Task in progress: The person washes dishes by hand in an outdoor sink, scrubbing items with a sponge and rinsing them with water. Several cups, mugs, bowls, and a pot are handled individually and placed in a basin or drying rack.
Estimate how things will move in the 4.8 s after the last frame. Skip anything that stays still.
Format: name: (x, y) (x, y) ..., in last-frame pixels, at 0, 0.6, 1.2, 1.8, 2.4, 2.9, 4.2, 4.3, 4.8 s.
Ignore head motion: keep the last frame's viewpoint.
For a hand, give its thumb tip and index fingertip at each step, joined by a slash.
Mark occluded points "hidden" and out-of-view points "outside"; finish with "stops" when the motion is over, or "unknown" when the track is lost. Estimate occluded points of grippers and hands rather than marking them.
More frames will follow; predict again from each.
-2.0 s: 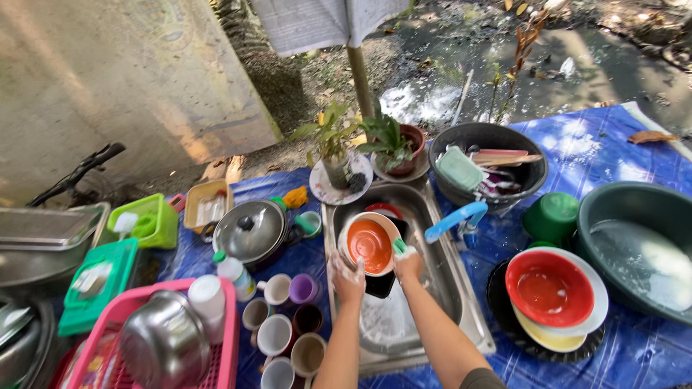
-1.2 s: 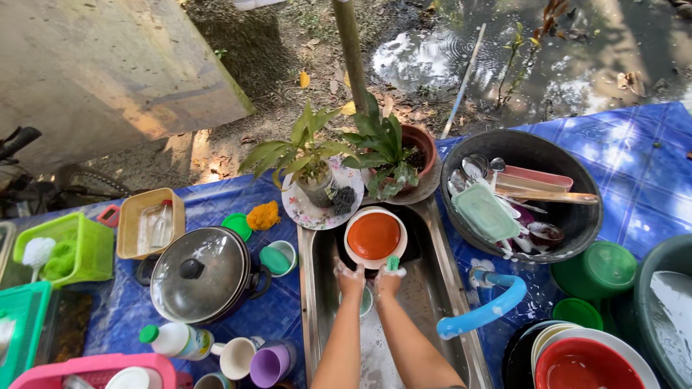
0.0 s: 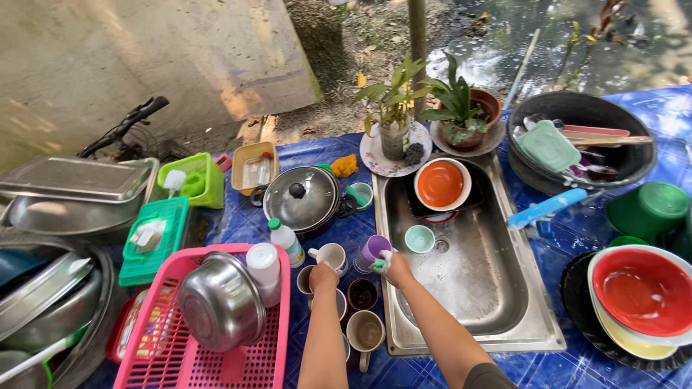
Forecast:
green sponge: (378, 265) (452, 257) (476, 256) (430, 248) (370, 304) (414, 287) (368, 316) (361, 310) (412, 277)
purple plastic cup: (374, 251) (454, 245) (470, 244) (478, 237) stops
cream white mug: (331, 258) (390, 233) (467, 289) (485, 279) stops
rainbow striped mug: (308, 280) (358, 244) (437, 279) (438, 265) (440, 252) stops
red mug with white inside: (336, 305) (336, 305) (336, 305) (336, 305) (333, 302) (357, 268) (421, 275) stops
dark brown mug: (362, 294) (362, 294) (362, 294) (362, 294) (361, 294) (397, 277) (463, 303) stops
striped mug with beige inside: (365, 331) (365, 331) (365, 331) (365, 331) (365, 331) (365, 331) (368, 335) (365, 333) (408, 298)
red mug with bluish white inside: (344, 348) (344, 348) (344, 348) (344, 348) (344, 348) hidden (352, 354) (348, 359) (370, 329)
left hand: (342, 271)/(328, 269) (398, 251)/(387, 244) (464, 286)/(457, 291) (427, 270)/(428, 261) (353, 312)/(325, 284) (377, 281)/(352, 251) (359, 334)/(340, 307) (361, 366)/(334, 327) (375, 338)/(356, 304)
right hand: (375, 258)/(373, 261) (439, 255)/(453, 253) (483, 250)/(482, 250) (429, 250)/(426, 236) (372, 310)/(372, 305) (404, 282)/(405, 269) (367, 319)/(374, 313) (367, 308)/(367, 308) (413, 279)/(410, 270)

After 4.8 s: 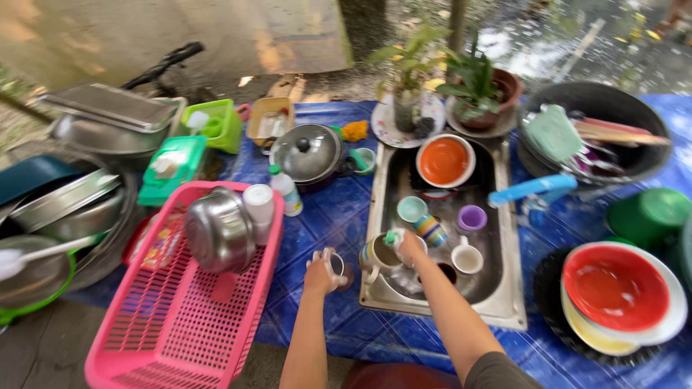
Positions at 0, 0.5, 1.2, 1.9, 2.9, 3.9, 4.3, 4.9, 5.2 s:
green sponge: (391, 239) (487, 240) (447, 227) (447, 235) (310, 228) (373, 214) (396, 199) (408, 189) (425, 196)
striped mug with beige inside: (381, 253) (476, 251) (443, 241) stops
red mug with bluish white inside: (336, 268) (421, 277) (417, 273) stops
small mint green cup: (412, 209) (412, 209) (412, 209) (412, 209) (412, 209) (412, 209) (412, 211) (410, 201) (431, 208)
left hand: (343, 282)/(333, 250) (423, 295)/(424, 259) (428, 287)/(413, 254) (420, 280)/(409, 248) (304, 222)/(305, 218) (368, 205)/(366, 204) (403, 199)/(400, 198) (412, 200)/(407, 200) (427, 206)/(421, 198)
right hand: (392, 240)/(391, 232) (483, 238)/(486, 239) (451, 227)/(455, 229) (455, 235)/(454, 236) (326, 236)/(329, 227) (406, 213)/(410, 207) (509, 236)/(537, 229) (516, 234)/(555, 227) (511, 237)/(544, 228)

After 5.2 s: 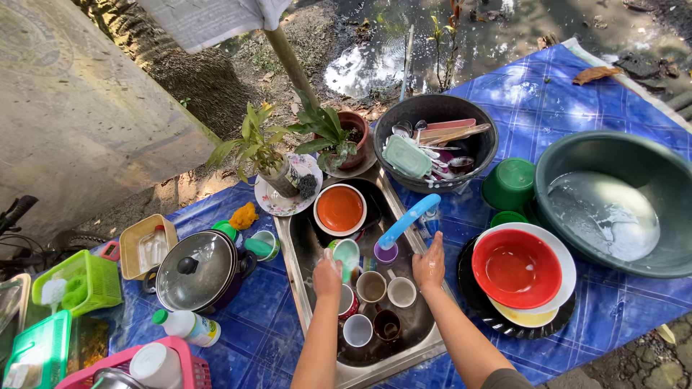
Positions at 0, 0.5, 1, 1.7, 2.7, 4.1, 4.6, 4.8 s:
green sponge: (332, 252) (351, 263) (390, 260) (372, 286) hidden (316, 272) (258, 284) (266, 271)
small mint green cup: (346, 255) (378, 255) (396, 250) (378, 268) (392, 286) (326, 282) (270, 290) (276, 278)
left hand: (338, 261)/(330, 255) (372, 257)/(361, 246) (383, 249)/(376, 236) (364, 272)/(359, 255) (393, 284)/(394, 279) (307, 275)/(309, 271) (251, 287)/(251, 282) (263, 272)/(262, 267)
right hand: (420, 254)/(441, 233) (400, 251)/(397, 236) (410, 229)/(410, 227) (389, 252)/(384, 255) (403, 275)/(392, 273) (332, 268)/(325, 272) (274, 279)/(275, 274) (278, 266)/(281, 264)

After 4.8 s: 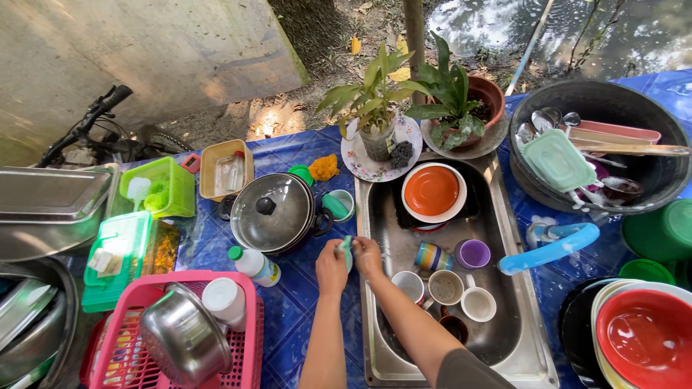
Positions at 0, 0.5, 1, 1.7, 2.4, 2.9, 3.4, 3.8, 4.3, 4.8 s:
green sponge: (343, 250) (443, 262) (465, 248) hidden hidden hidden hidden hidden hidden hidden
rainbow striped mug: (432, 257) (421, 254) (439, 265) (439, 319) (440, 308) (443, 275) (432, 260) (434, 249) (434, 253) (438, 267)
left hand: (340, 249)/(340, 243) (428, 253)/(415, 253) (424, 242)/(426, 247) (422, 286)/(426, 291) (411, 288)/(426, 288) (432, 252)/(439, 253) (426, 230)/(433, 236) (414, 236)/(415, 233) (416, 235)/(426, 241) (432, 242)/(434, 245)
right hand: (351, 243)/(353, 240) (442, 257)/(437, 260) (464, 248)/(460, 240) (421, 341)/(420, 325) (432, 302)/(433, 290) (425, 300)/(414, 272) (415, 274)/(416, 259) (439, 241)/(433, 244) (422, 266)/(429, 267) (419, 295)/(419, 277)

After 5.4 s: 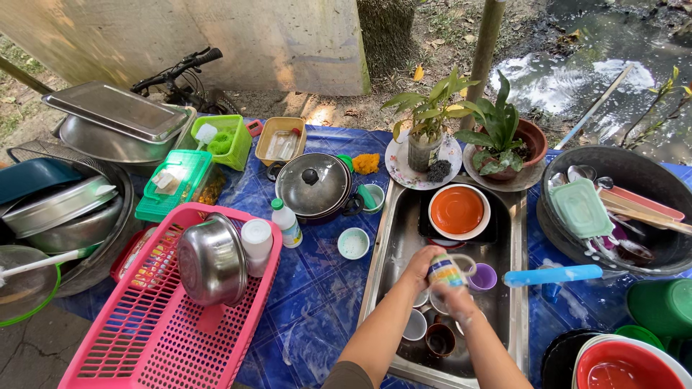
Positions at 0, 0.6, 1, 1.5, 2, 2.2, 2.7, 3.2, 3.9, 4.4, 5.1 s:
green sponge: hidden (456, 264) (449, 294) hidden hidden hidden hidden hidden hidden hidden hidden
rainbow striped mug: (447, 273) (444, 301) (435, 318) (439, 304) (443, 303) (442, 318) (430, 315) (437, 307) (661, 258) (660, 240) (650, 242)
mint green lidded container: (581, 209) (581, 209) (581, 209) (581, 209) (581, 209) (581, 209) (581, 209) (581, 209) (574, 210) (564, 222) (566, 227)
left hand: (444, 251)/(445, 252) (438, 278)/(450, 279) (436, 293)/(451, 299) (422, 283)/(431, 279) (423, 284)/(429, 287) (433, 297)/(439, 306) (427, 286)/(438, 297) (416, 287)/(424, 286) (646, 271)/(636, 244) (606, 198)/(598, 185) (578, 193)/(542, 197)
right hand: (424, 289)/(428, 272) (448, 268)/(448, 267) (438, 297)/(452, 288) (433, 328)/(430, 306) (442, 313)/(446, 309) (420, 349)/(424, 327) (400, 342)/(404, 317) (444, 314)/(438, 311) outside/(685, 260) (662, 239)/(660, 239) outside

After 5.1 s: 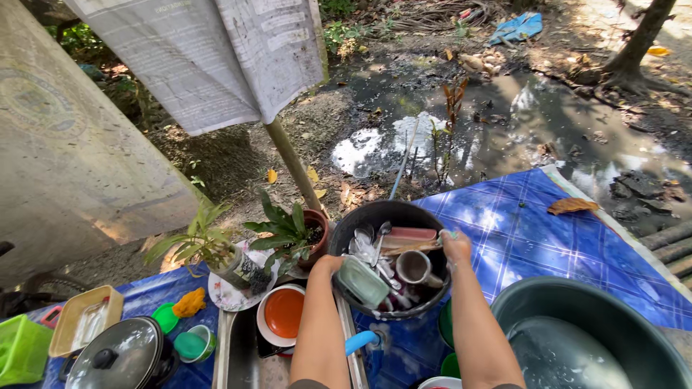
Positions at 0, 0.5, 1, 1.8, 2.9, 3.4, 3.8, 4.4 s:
green sponge: hidden (413, 191) (205, 377) hidden hidden hidden hidden hidden
rainbow striped mug: (414, 268) (367, 241) outside outside outside stops
black basin of utensils: (390, 259) (341, 224) outside outside stops
mint green lidded container: (362, 281) (301, 263) outside outside outside stops
left hand: (353, 250)/(338, 262) (266, 231)/(253, 245) outside outside outside outside outside outside
right hand: (439, 229)/(443, 232) (405, 189)/(413, 191) (194, 370)/(214, 363) outside outside outside outside outside

